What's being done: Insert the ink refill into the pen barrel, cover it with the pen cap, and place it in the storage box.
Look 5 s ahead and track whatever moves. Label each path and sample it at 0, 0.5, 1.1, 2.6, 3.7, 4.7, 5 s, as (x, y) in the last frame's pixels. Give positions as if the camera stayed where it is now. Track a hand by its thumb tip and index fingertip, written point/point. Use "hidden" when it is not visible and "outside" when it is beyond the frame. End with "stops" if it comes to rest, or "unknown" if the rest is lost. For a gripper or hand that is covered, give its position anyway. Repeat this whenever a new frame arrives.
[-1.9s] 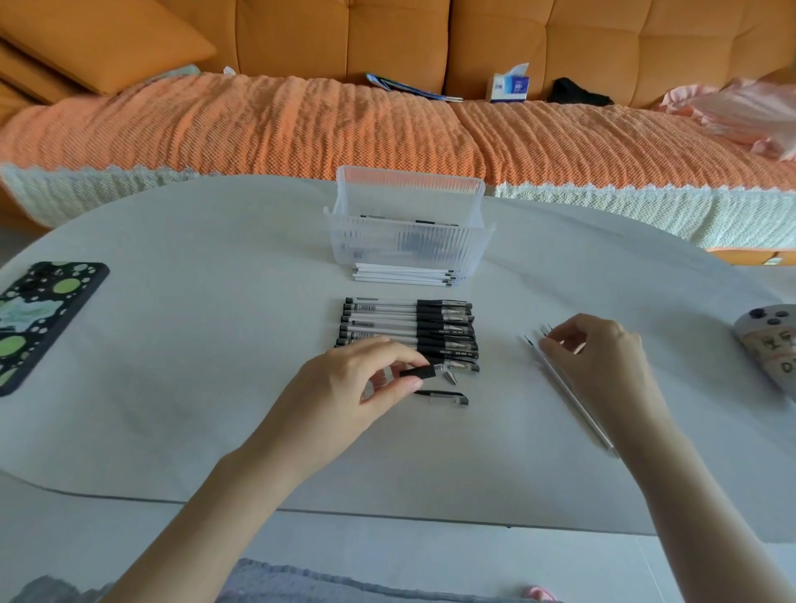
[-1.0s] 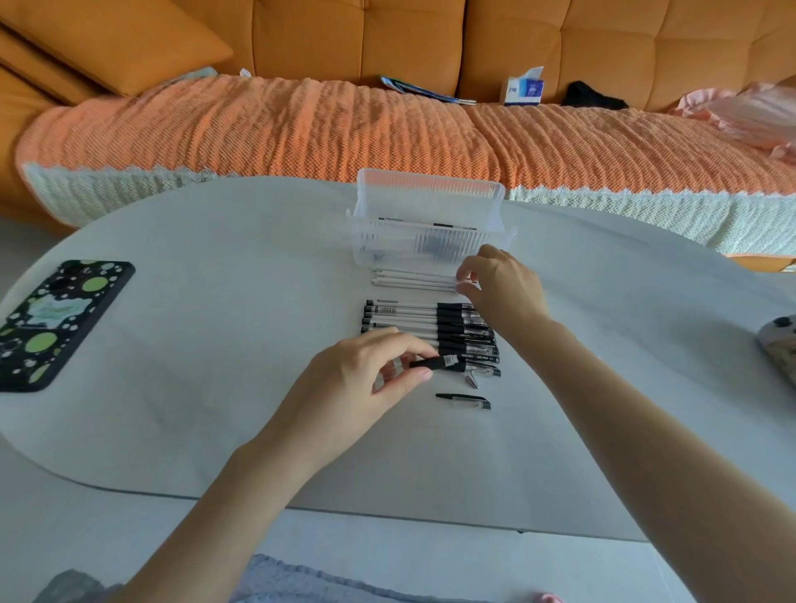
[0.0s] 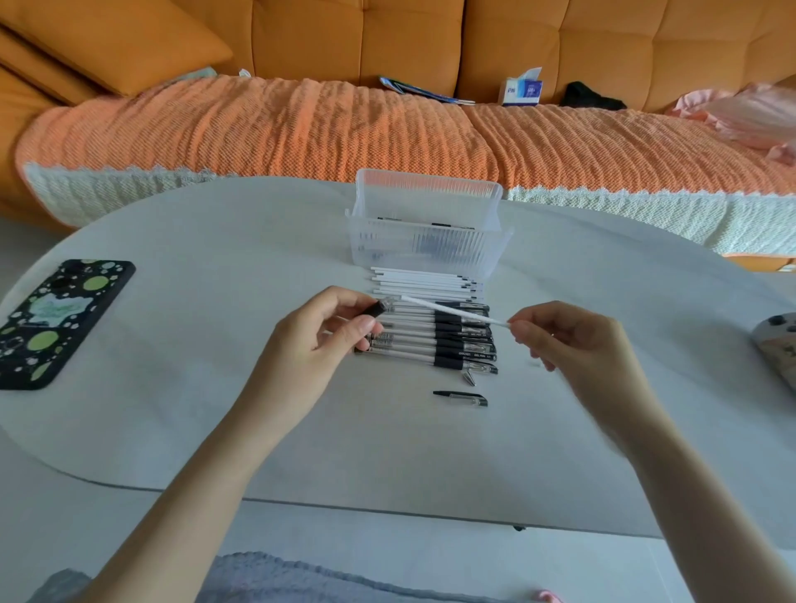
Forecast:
clear pen barrel with black grip: (347, 324) (353, 326) (344, 330) (379, 362) (366, 376) (354, 374) (355, 376)
left hand: (369, 319)/(379, 311) (377, 322)/(385, 311) (381, 334)/(387, 321) (411, 370)/(419, 352) (440, 370)/(437, 377) (419, 375)/(420, 372) (422, 376)/(423, 372)
right hand: (513, 327)/(510, 329) (509, 325)/(508, 328) (509, 332)/(510, 334) (462, 379)/(462, 380) (445, 375)/(443, 378) (506, 359)/(502, 357) (465, 383)/(463, 383)

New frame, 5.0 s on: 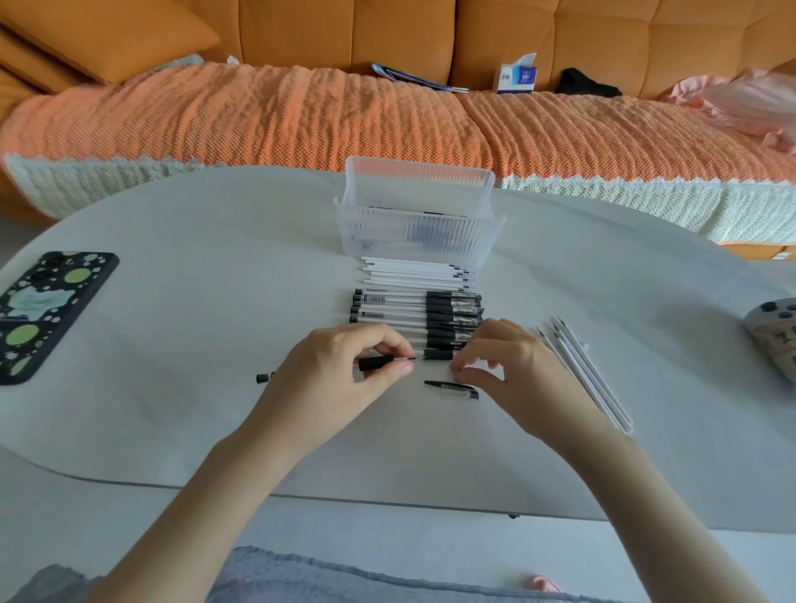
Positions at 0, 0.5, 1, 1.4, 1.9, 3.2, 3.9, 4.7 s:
clear pen barrel with black grip: (343, 367) (345, 367) (350, 369) (358, 374) (362, 372) (370, 367) (357, 356) (362, 355)
small metal pen tip cone: (458, 370) (462, 371) (436, 364) (428, 366) (430, 360) (438, 363) (428, 347) (433, 352)
clear pen cap with black clip: (454, 389) (454, 389) (454, 389) (454, 389) (454, 389) (454, 389) (454, 389) (467, 353)
left hand: (411, 366)/(412, 362) (412, 370)/(414, 365) (413, 375)/(421, 364) (422, 379)/(425, 362) (422, 375)/(414, 355) (418, 379)/(418, 364) (406, 363)/(403, 348) (405, 364)/(412, 349)
right hand: (456, 373)/(454, 373) (460, 373)/(460, 372) (436, 369)/(440, 368) (427, 370)/(431, 368) (425, 370)/(430, 357) (435, 362)/(438, 369) (449, 396)/(452, 381) (459, 354)/(453, 356)

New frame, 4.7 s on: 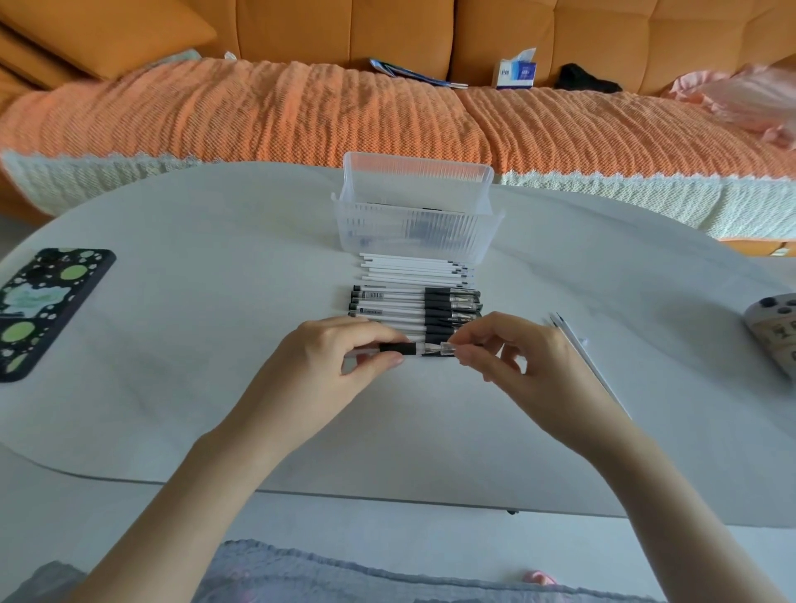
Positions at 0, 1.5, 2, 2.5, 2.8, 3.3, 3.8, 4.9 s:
clear pen barrel with black grip: (358, 351) (382, 212) (419, 184) (415, 206) stops
clear pen cap with black clip: (465, 348) (446, 204) (465, 185) (464, 205) (464, 205) (464, 205) (464, 205) hidden
clear pen barrel with black grip: hidden (400, 351) (395, 362) (399, 347) (425, 316) (396, 338) (379, 350) (385, 352)
clear pen cap with black clip: hidden (467, 354) (461, 368) (472, 353) (495, 328) (473, 336) (472, 343) (454, 371)
left hand: (403, 360)/(410, 345) (403, 220)/(414, 203) (432, 195)/(440, 184) (430, 185)/(438, 187) (489, 272)/(496, 261) (465, 341)/(460, 335) (467, 348)/(440, 350) (434, 369)/(434, 359)
right hand: (458, 350)/(452, 352) (456, 370)/(455, 353) (446, 377)/(451, 369) (455, 355)/(453, 351) (479, 333)/(475, 331) (455, 336)/(455, 339) (458, 340)/(465, 348) (442, 358)/(439, 363)

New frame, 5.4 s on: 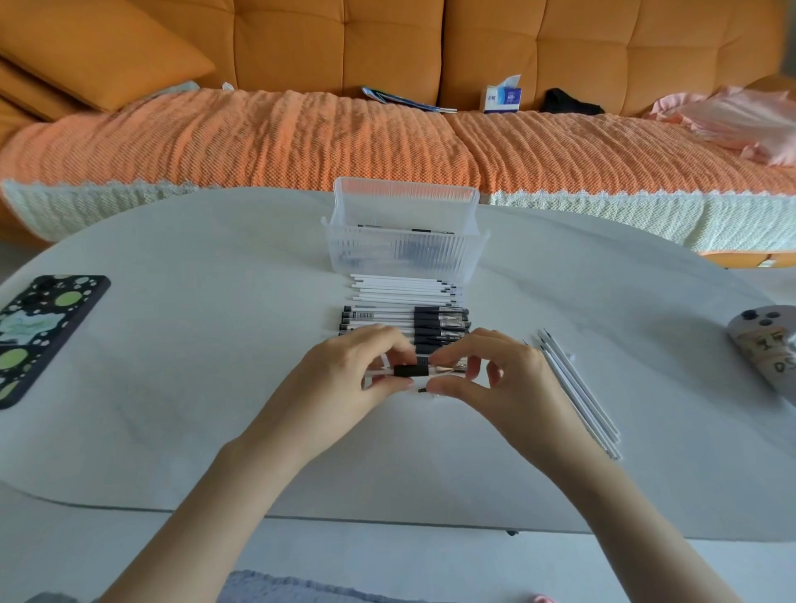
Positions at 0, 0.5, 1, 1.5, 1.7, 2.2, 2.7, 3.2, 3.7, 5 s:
clear pen barrel with black grip: (376, 372) (376, 375) (378, 370) (376, 370) (376, 374) (362, 367) (359, 370) (370, 369) stops
white ink refill: hidden hidden hidden hidden hidden (432, 358) (424, 363) (430, 361) (518, 335) hidden
left hand: (411, 385)/(408, 365) (417, 397)/(409, 362) (408, 377)/(401, 367) (408, 369)/(405, 371) (412, 392)/(402, 361) (388, 366)/(386, 369) (389, 371)/(387, 370) (398, 374)/(396, 372) stops
right hand: (425, 381)/(430, 367) (435, 378)/(437, 371) (438, 378)/(440, 368) (437, 374)/(439, 366) (435, 374)/(437, 368) (450, 360)/(450, 362) (433, 375)/(434, 369) (429, 363)/(431, 364) (561, 287)/(553, 293) (497, 319)/(492, 323)

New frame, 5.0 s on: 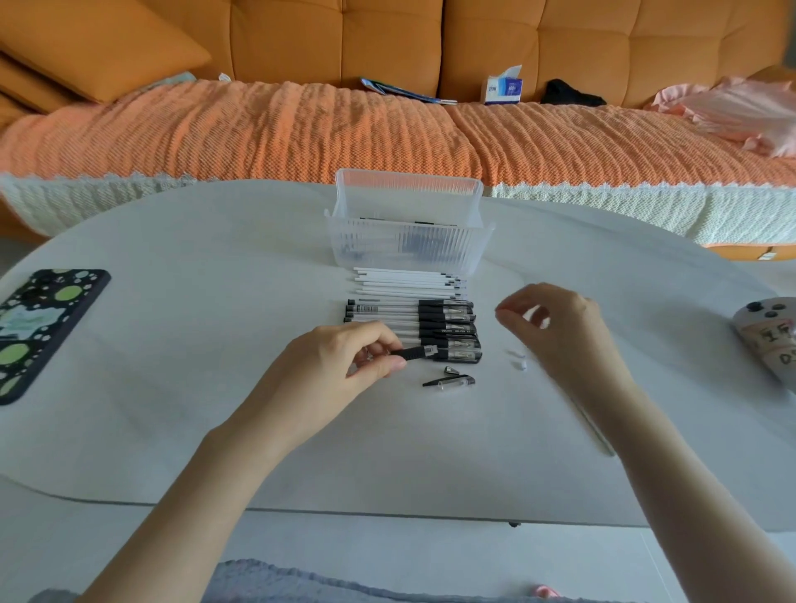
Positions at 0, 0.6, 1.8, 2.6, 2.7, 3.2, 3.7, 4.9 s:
clear pen barrel with black grip: (374, 359) (369, 357) (342, 332) (368, 359) (377, 366) (369, 365) (354, 377) (342, 371)
white ink refill: (407, 293) (407, 294) (445, 318) (405, 355) (390, 363) hidden hidden hidden
left hand: (402, 363)/(400, 360) (398, 360)/(393, 357) (365, 330)/(367, 329) (398, 369)/(404, 349) (407, 373)/(425, 348) (401, 370)/(421, 354) (423, 365)/(420, 360) (407, 368)/(407, 369)
right hand: (503, 312)/(498, 316) (451, 292)/(448, 291) (500, 335)/(499, 340) (454, 354)/(454, 352) (436, 365)/(432, 354) (451, 351)/(447, 354) (432, 362)/(431, 362) (528, 348)/(517, 342)

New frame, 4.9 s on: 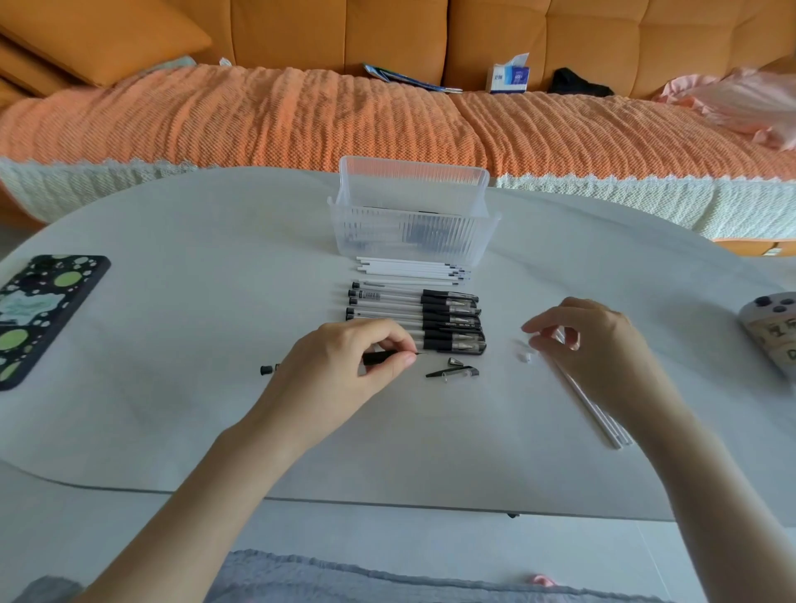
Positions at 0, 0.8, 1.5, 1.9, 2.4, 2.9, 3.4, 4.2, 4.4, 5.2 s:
clear pen barrel with black grip: (346, 361) (343, 361) (349, 360) (360, 361) (364, 363) (366, 363) (365, 361) (358, 350) (361, 353) (368, 362)
small metal pen tip cone: (454, 363) (451, 361) (426, 354) (426, 354) (430, 356) (429, 358) (430, 356) (428, 346) (431, 350) (436, 360)
left hand: (412, 358)/(412, 360) (410, 360)/(410, 360) (418, 362)/(417, 354) (417, 368)/(413, 352) (422, 372)/(415, 356) (425, 375)/(414, 356) (434, 367)/(417, 350) (413, 360)/(411, 343) (420, 359)/(417, 347) (425, 372)/(417, 359)
right hand: (534, 340)/(522, 334) (450, 355)/(446, 359) (430, 360)/(425, 352) (426, 345)/(420, 358) (432, 340)/(431, 370) (426, 346)/(427, 353) (423, 357)/(430, 367) (447, 382)/(447, 355) (444, 383)/(449, 378) (437, 362)/(434, 362)

